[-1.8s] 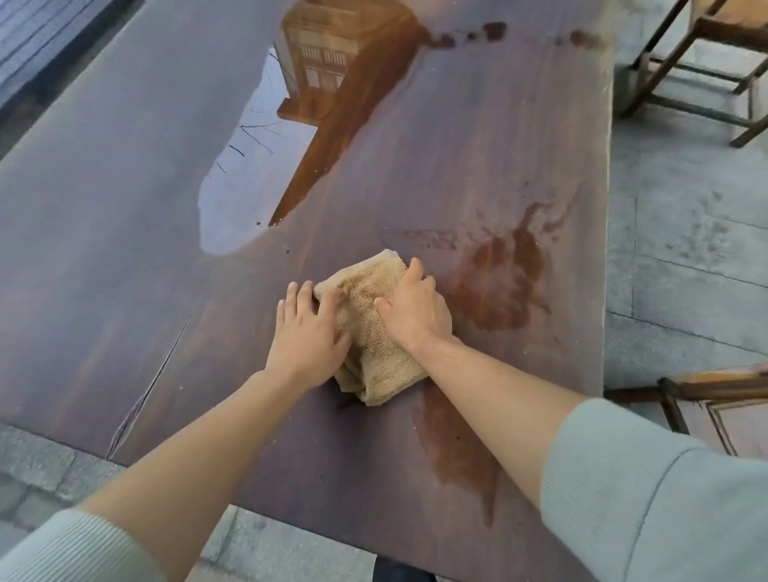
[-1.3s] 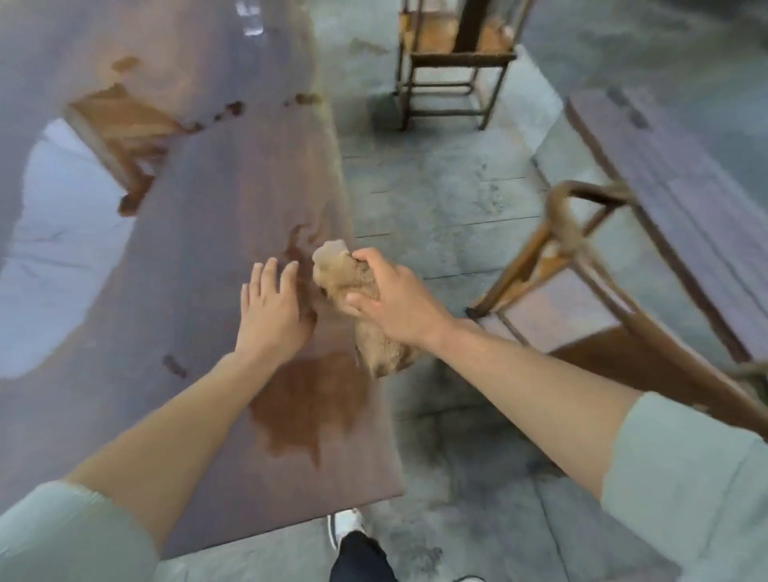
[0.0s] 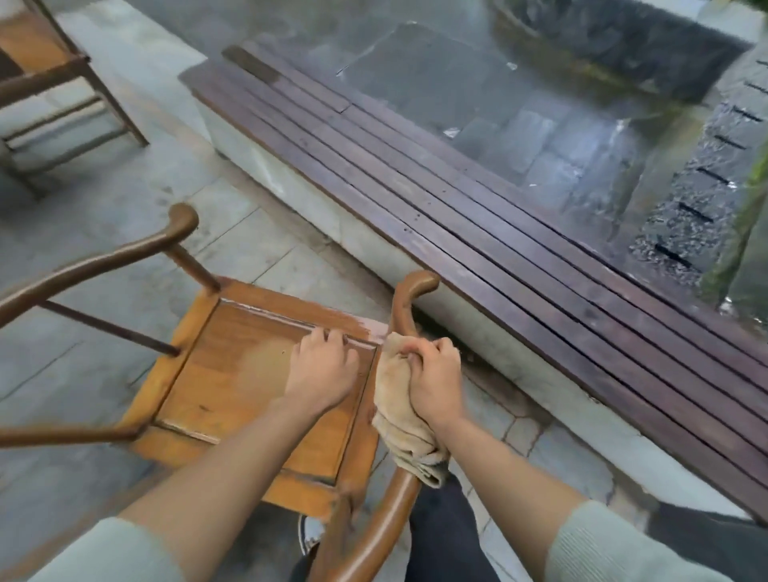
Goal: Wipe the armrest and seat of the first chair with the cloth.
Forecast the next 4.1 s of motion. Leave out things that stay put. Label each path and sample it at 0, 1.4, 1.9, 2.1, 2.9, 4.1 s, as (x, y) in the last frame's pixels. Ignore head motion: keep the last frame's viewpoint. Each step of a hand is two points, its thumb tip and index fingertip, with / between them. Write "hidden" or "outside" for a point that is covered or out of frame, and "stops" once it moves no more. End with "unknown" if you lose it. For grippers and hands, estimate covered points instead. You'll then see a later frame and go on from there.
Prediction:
beige cloth: (402, 408) (414, 374) outside outside outside (173, 240)
left hand: (351, 347)/(341, 344) (416, 514)/(385, 481) outside outside outside (158, 200)/(168, 224)
right hand: (412, 353)/(398, 347) (408, 388)/(414, 332) outside outside outside (150, 228)/(185, 221)

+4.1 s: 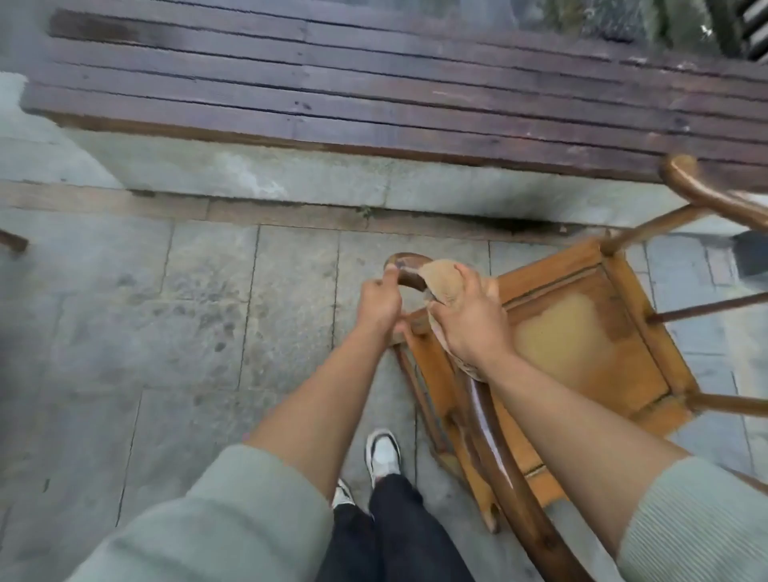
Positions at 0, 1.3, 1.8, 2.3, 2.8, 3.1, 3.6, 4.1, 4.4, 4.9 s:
beige cloth: (445, 300) (474, 331) (489, 394) (613, 441) (614, 390) (674, 405) (684, 370) (630, 311) (642, 274) (592, 252)
left hand: (388, 264)/(398, 287) (405, 249)/(408, 268) (465, 320)/(464, 321) (511, 312)/(519, 296) (604, 284)/(610, 282) (625, 285)/(635, 286) (617, 288)/(634, 284) (620, 271)/(631, 278) (590, 237)/(591, 237) (566, 235)/(567, 244)
right hand: (430, 302)/(456, 266) (447, 348)/(498, 323) (517, 382)/(511, 409) (609, 437)/(618, 464) (598, 387)/(616, 388) (658, 393)/(677, 405) (667, 355)/(688, 357) (614, 308)/(640, 302) (628, 265)/(640, 264) (573, 247)/(587, 239)

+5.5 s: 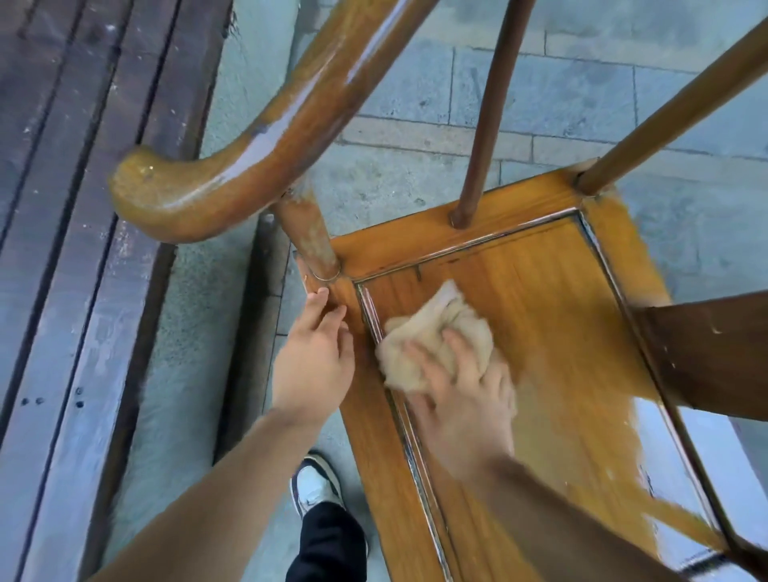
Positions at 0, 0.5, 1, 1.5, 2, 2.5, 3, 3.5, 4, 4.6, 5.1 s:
beige cloth: (434, 340) (516, 284) (410, 344) (414, 405) (426, 421) (422, 477) (416, 450) outside (496, 416) (540, 269) (596, 371)
left hand: (338, 331)/(340, 312) (325, 333)/(329, 311) (304, 337)/(313, 322) (313, 416)/(324, 399) (350, 427)/(360, 406) (346, 439)/(342, 413) (366, 494)/(380, 502) (359, 494)/(363, 494) (434, 461)/(417, 417) (424, 387)/(407, 353) (515, 436)/(503, 386)
right hand: (411, 386)/(412, 342) (507, 309)/(503, 270) (391, 383)/(391, 344) (429, 431)/(393, 409) (454, 441)/(408, 425) (451, 531)/(409, 498) (423, 491)/(403, 465) outside (522, 456)/(483, 422) (517, 304)/(519, 266) (600, 414)/(591, 378)

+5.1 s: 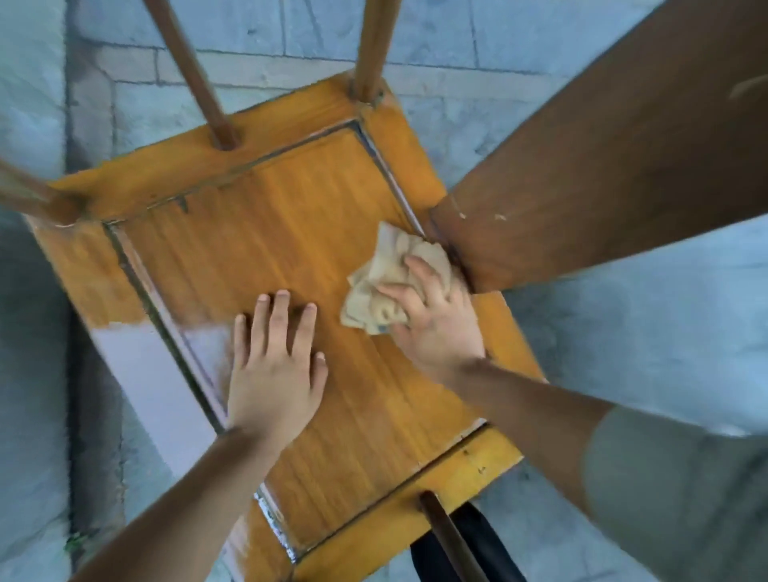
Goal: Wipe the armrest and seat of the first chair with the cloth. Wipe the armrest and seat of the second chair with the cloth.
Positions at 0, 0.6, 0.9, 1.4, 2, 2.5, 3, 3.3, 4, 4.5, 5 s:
beige cloth: (394, 280) (536, 318) (482, 396) (404, 427) (217, 547) hidden hidden hidden hidden hidden hidden
left hand: (314, 355)/(302, 309) (375, 357)/(406, 301) (365, 359)/(396, 303) (341, 338)/(380, 300) (179, 493)/(227, 442) unknown
right hand: (399, 319)/(391, 288) (509, 320)/(530, 303) (439, 403)/(491, 391) (359, 432)/(408, 423) (218, 566)/(259, 520) unknown

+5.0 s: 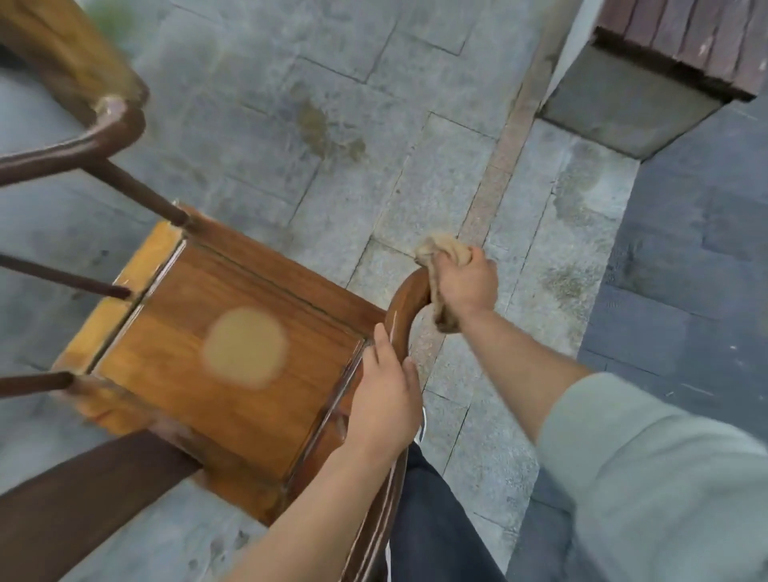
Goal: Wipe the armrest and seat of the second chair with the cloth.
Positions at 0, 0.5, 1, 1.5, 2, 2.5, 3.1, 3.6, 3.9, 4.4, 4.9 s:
beige cloth: (444, 270) (352, 438) outside outside outside outside outside (63, 133) (104, 95) (189, 236) (101, 385)
left hand: (409, 355)/(377, 320) outside/(322, 556) outside outside outside outside (9, 131)/(28, 144) (160, 130)/(146, 139) (175, 120)/(169, 129) (241, 160)/(234, 160) (245, 392)/(253, 403)
right hand: (438, 252)/(455, 254) (367, 468)/(338, 437) outside outside outside outside outside (76, 110)/(106, 122) (112, 74)/(134, 104) (208, 254)/(197, 268) (84, 403)/(67, 402)

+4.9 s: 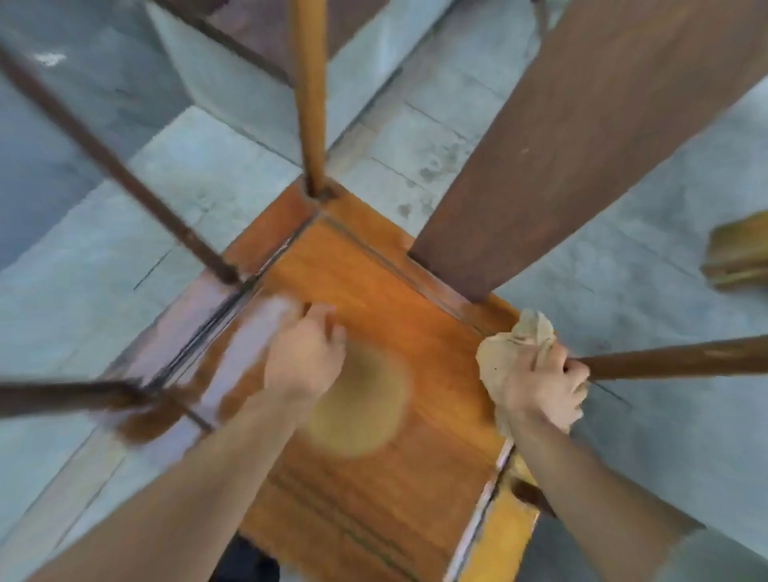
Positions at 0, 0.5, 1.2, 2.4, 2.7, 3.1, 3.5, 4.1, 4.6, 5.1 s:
beige cloth: (518, 364) (353, 244) (275, 283) (342, 284) (268, 389) (351, 307) (343, 401) (266, 418) (240, 424) (252, 447)
left hand: (334, 324)/(331, 311) (284, 273)/(297, 249) (205, 333)/(217, 317) (185, 435)/(195, 402) (187, 426)/(193, 403) (198, 439)/(207, 404) (172, 439)/(184, 416) (133, 455)/(172, 414) (123, 456)/(172, 424) (172, 414)/(191, 387)
right hand: (531, 343)/(552, 349) (345, 238)/(354, 214) (276, 308)/(265, 289) (337, 297)/(327, 270) (255, 435)/(233, 395) (350, 322)/(326, 294) (321, 428)/(326, 381) (254, 463)/(235, 417) (205, 443)/(197, 405) (213, 474)/(209, 430)

